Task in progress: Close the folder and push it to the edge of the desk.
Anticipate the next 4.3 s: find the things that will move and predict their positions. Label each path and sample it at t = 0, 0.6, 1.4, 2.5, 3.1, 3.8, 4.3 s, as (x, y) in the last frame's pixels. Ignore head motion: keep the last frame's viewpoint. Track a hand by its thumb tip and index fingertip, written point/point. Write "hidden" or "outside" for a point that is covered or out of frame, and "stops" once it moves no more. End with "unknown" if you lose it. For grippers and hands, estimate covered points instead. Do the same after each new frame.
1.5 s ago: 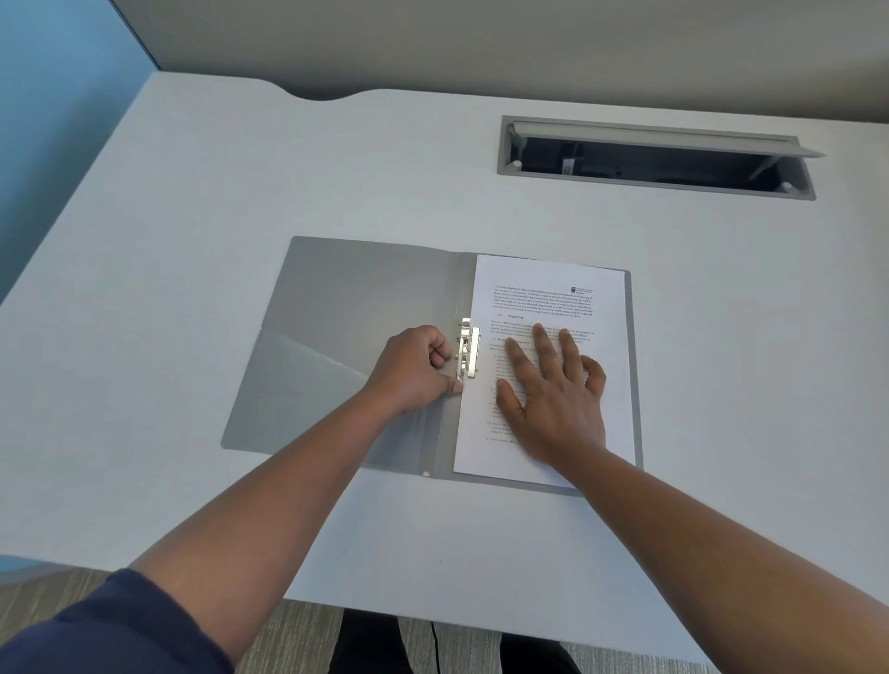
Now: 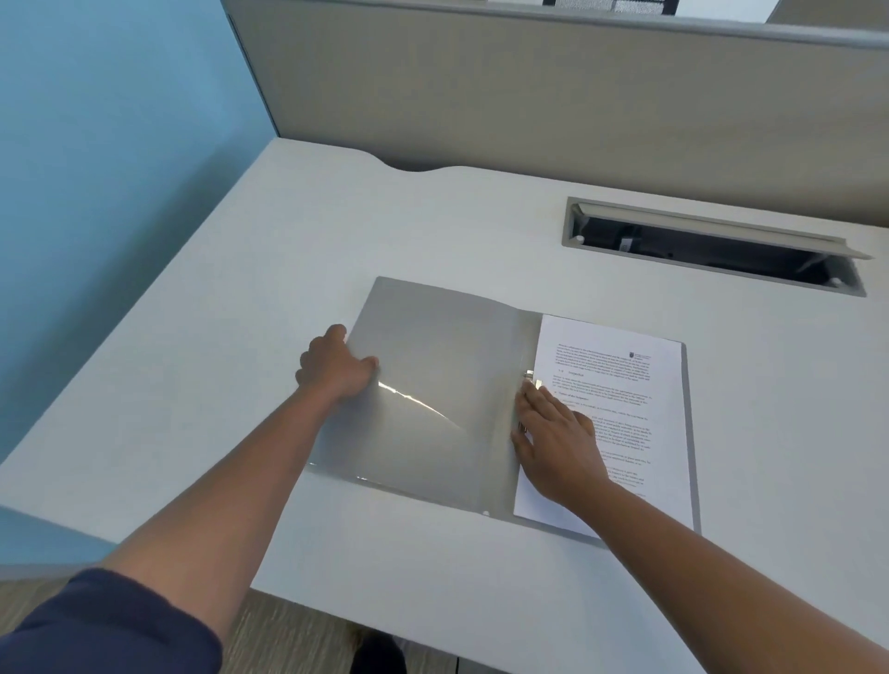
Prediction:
grey plastic folder: (503, 410) (552, 415) (628, 439) (624, 405) (547, 259) (494, 205) (502, 222)
left hand: (373, 361)/(349, 343) (481, 256)/(483, 284) (571, 424)/(535, 386) (558, 394)/(549, 362) (485, 240)/(474, 209) (454, 194)/(431, 168) (466, 207)/(449, 191)
right hand: (519, 427)/(519, 391) (545, 336)/(535, 322) (694, 475)/(710, 456) (693, 439)/(712, 409) (606, 303)/(614, 277) (543, 224)/(554, 208) (537, 244)/(559, 227)

